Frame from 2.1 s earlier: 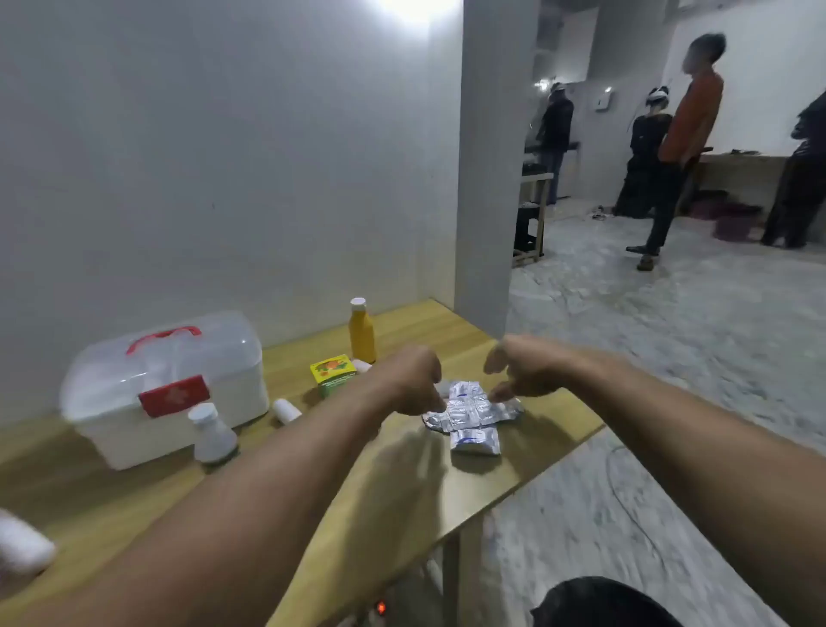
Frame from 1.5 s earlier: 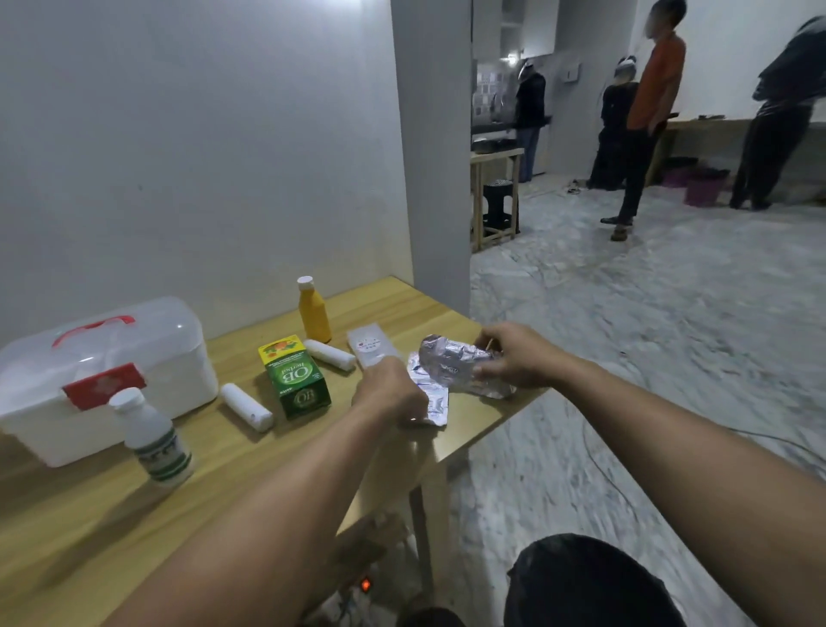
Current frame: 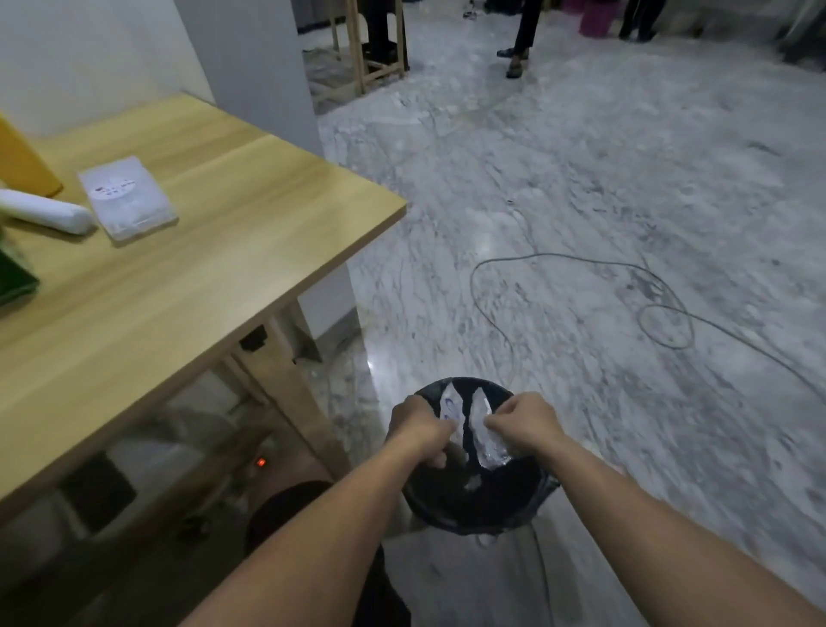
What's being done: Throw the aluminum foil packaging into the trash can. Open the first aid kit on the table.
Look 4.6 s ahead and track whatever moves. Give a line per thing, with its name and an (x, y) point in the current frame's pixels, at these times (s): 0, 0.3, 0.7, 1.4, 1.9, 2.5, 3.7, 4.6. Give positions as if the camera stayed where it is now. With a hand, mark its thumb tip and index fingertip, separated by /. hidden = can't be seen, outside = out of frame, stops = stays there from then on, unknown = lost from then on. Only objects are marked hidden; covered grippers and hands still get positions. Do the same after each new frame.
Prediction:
crumpled silver foil packaging: (485, 432) (461, 484) (461, 484) hidden hidden hidden hidden hidden
left hand: (451, 419)/(438, 430) (446, 391)/(423, 386) (428, 284)/(404, 274) outside outside outside outside unknown
right hand: (493, 423)/(501, 433) (486, 390)/(493, 389) (433, 262)/(444, 252) outside outside outside outside outside

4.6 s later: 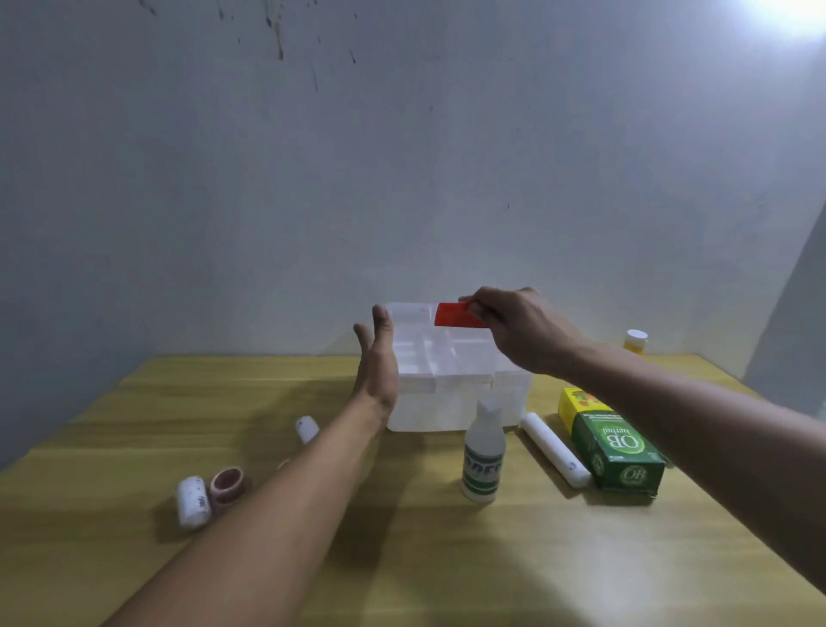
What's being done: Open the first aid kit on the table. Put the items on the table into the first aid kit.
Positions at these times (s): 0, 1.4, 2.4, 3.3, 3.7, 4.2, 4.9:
white first aid kit with red latch: (454, 362) (449, 329) stops
green and yellow medicine box: (610, 443) (611, 445) (478, 358) (468, 361) (468, 361) (468, 361) hidden
flat clear plastic case: (705, 445) (705, 445) (705, 445) (705, 445) (714, 454) (681, 389) (472, 354)
left hand: (383, 303)/(360, 311) (434, 327)/(399, 312) (429, 340)/(399, 315) (437, 334)/(415, 312) (464, 345)/(450, 325) (451, 345)/(444, 331) (442, 340)/(427, 322)
right hand: (473, 301)/(466, 306) (590, 443)/(633, 429) (470, 359)/(462, 344) (542, 329)/(544, 326) (675, 443)/(704, 438) (670, 410)/(683, 382) (482, 355)/(475, 342)

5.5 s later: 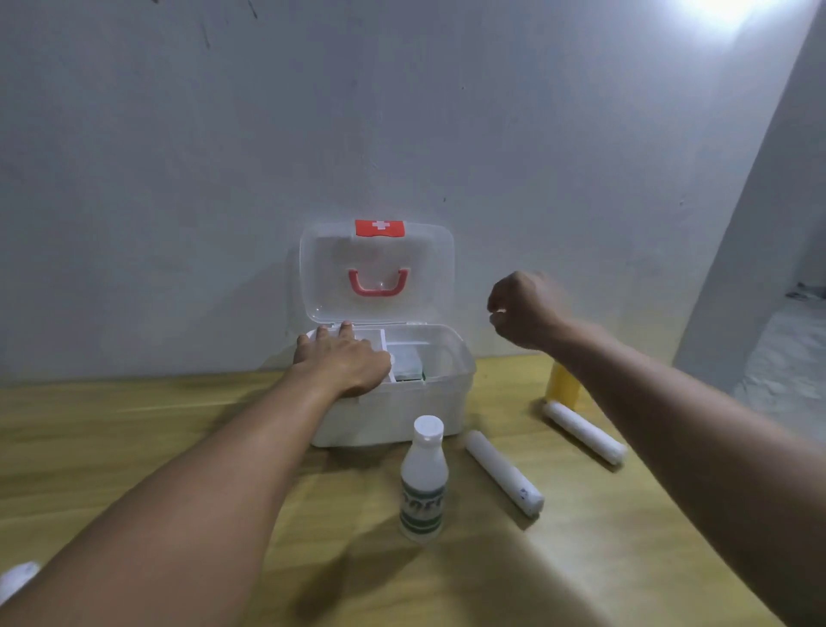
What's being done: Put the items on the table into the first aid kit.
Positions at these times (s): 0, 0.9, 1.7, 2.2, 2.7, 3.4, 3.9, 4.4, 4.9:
yellow bottle with white cap: (564, 384) (431, 346) (404, 363) stops
white bottle with green label: (423, 478) (423, 478) (423, 478) (423, 478) (423, 478) (447, 345) (446, 355) stops
long white gauze roll: (505, 473) (505, 473) (505, 473) (505, 473) (505, 473) (505, 473) (505, 473) (569, 454) (523, 379)
long white gauze roll: (585, 432) (585, 432) (585, 432) (585, 432) (585, 432) (585, 432) (585, 432) (565, 411) (544, 389)
left hand: (381, 349)/(365, 339) (378, 347)/(357, 327) (372, 347)/(369, 335) (377, 350)/(371, 332) (378, 350)/(372, 332) stops
right hand: (499, 316)/(490, 314) (434, 308)/(431, 296) (448, 334)/(446, 320) (527, 425)/(528, 421) (421, 445)/(408, 414) (437, 322)/(438, 302) (482, 350)/(484, 347) (533, 422)/(532, 405) (500, 342)/(502, 326)

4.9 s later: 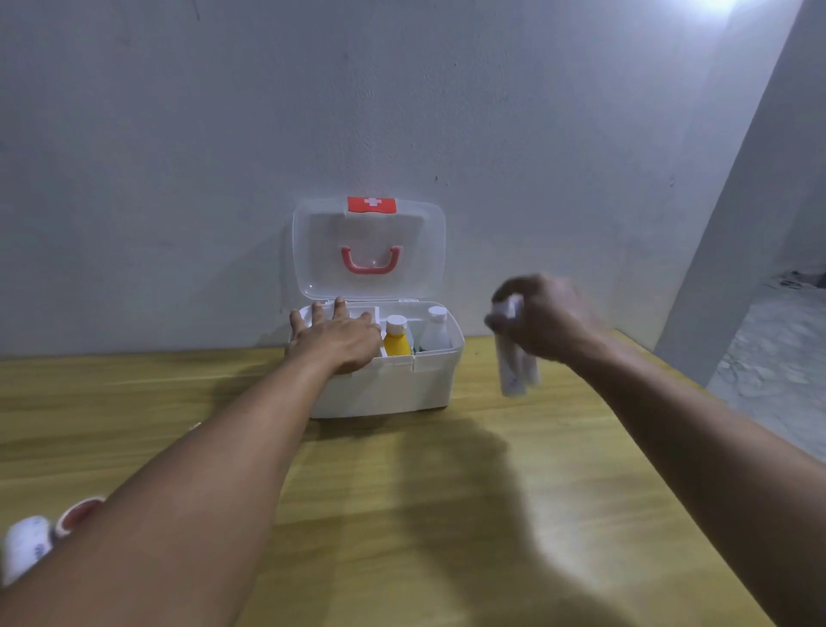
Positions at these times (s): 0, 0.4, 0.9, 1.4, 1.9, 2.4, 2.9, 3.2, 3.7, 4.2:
long white gauze roll: (508, 352) (435, 311) (436, 302) (426, 341) hidden hidden hidden hidden hidden hidden
long white gauze roll: (527, 359) (441, 303) hidden hidden hidden hidden hidden hidden hidden hidden
red and white tape roll: (80, 518) (80, 518) (80, 518) (80, 518) (80, 518) (80, 518) (92, 533) (115, 523) (128, 477) hidden
red and white tape roll: hidden hidden hidden hidden hidden (180, 497) (180, 497) (180, 497) (177, 456) (321, 319)
left hand: (372, 324)/(368, 305) (369, 322)/(366, 305) (371, 321)/(366, 306) (373, 321)/(367, 307) (315, 280)/(316, 291) (192, 428)/(212, 413) (112, 526)/(149, 480) (134, 534)/(175, 461) (188, 464)/(181, 460) (330, 327)/(329, 314)
right hand: (487, 317)/(490, 302) (430, 272)/(449, 260) (420, 289)/(446, 276) (448, 319)/(439, 323) (393, 325)/(392, 308) stops

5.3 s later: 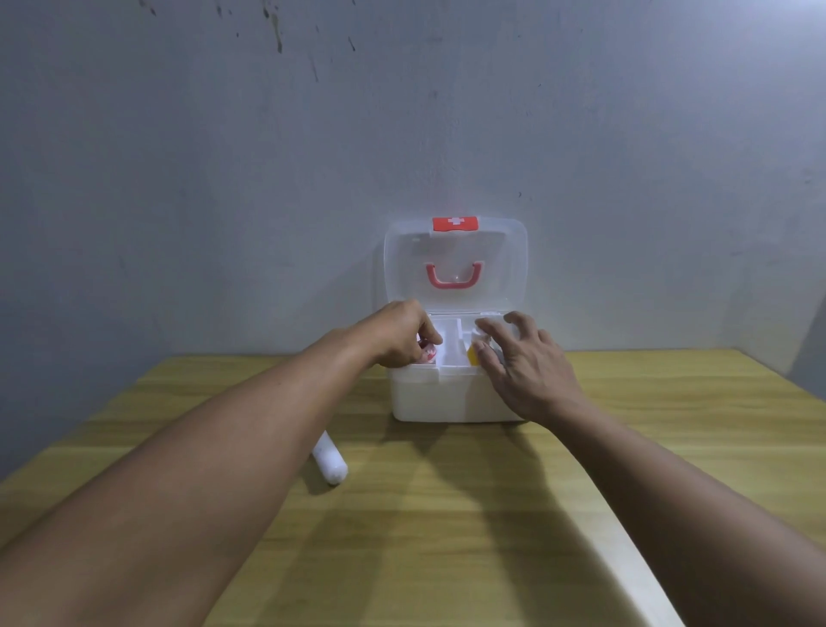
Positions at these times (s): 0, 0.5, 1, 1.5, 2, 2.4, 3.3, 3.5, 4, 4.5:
long white gauze roll: (328, 456) (328, 456) (328, 456) (325, 466) (224, 466) (256, 442) (434, 309) (449, 344) stops
short white bandage roll: (191, 507) (191, 507) (191, 507) (191, 507) (195, 510) (229, 472) (419, 332) stops
left hand: (431, 354)/(437, 341) (419, 356)/(437, 322) (366, 344)/(387, 344) (355, 442)/(317, 448) (245, 456)/(212, 470) (271, 439)/(249, 457) (439, 317)/(418, 307) (457, 317)/(432, 326) (432, 285)/(427, 270) (427, 236)/(412, 215)

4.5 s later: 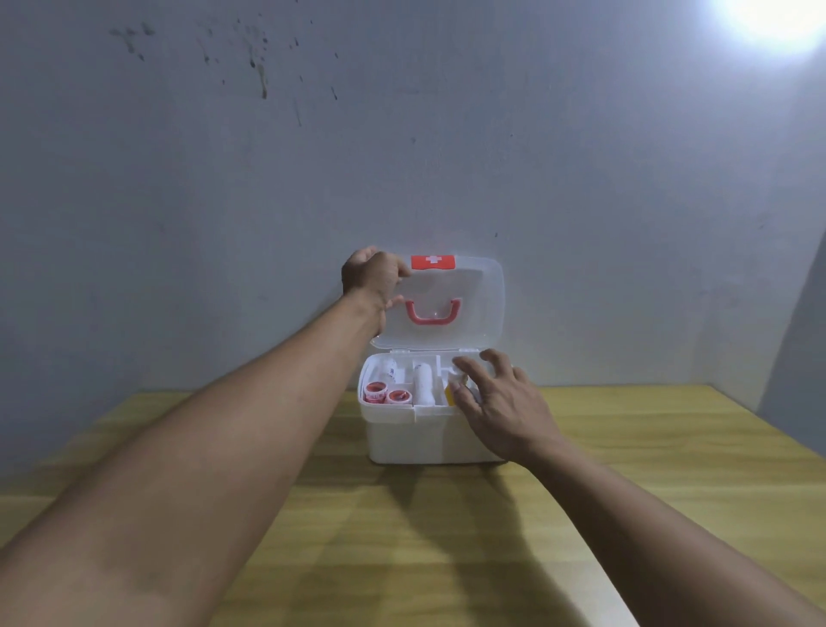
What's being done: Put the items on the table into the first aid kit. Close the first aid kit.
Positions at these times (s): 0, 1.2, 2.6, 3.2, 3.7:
white first aid kit with red latch: (434, 359) (438, 365) (437, 403) (437, 403) (437, 395)
left hand: (405, 275)/(390, 253) (370, 291)/(375, 269) (434, 414)/(410, 362) (433, 413)/(409, 362) (431, 406)/(409, 351)
right hand: (453, 380)/(455, 359) (467, 335)/(485, 300) (463, 417)/(470, 361) (463, 419)/(468, 362) (459, 408)/(466, 354)

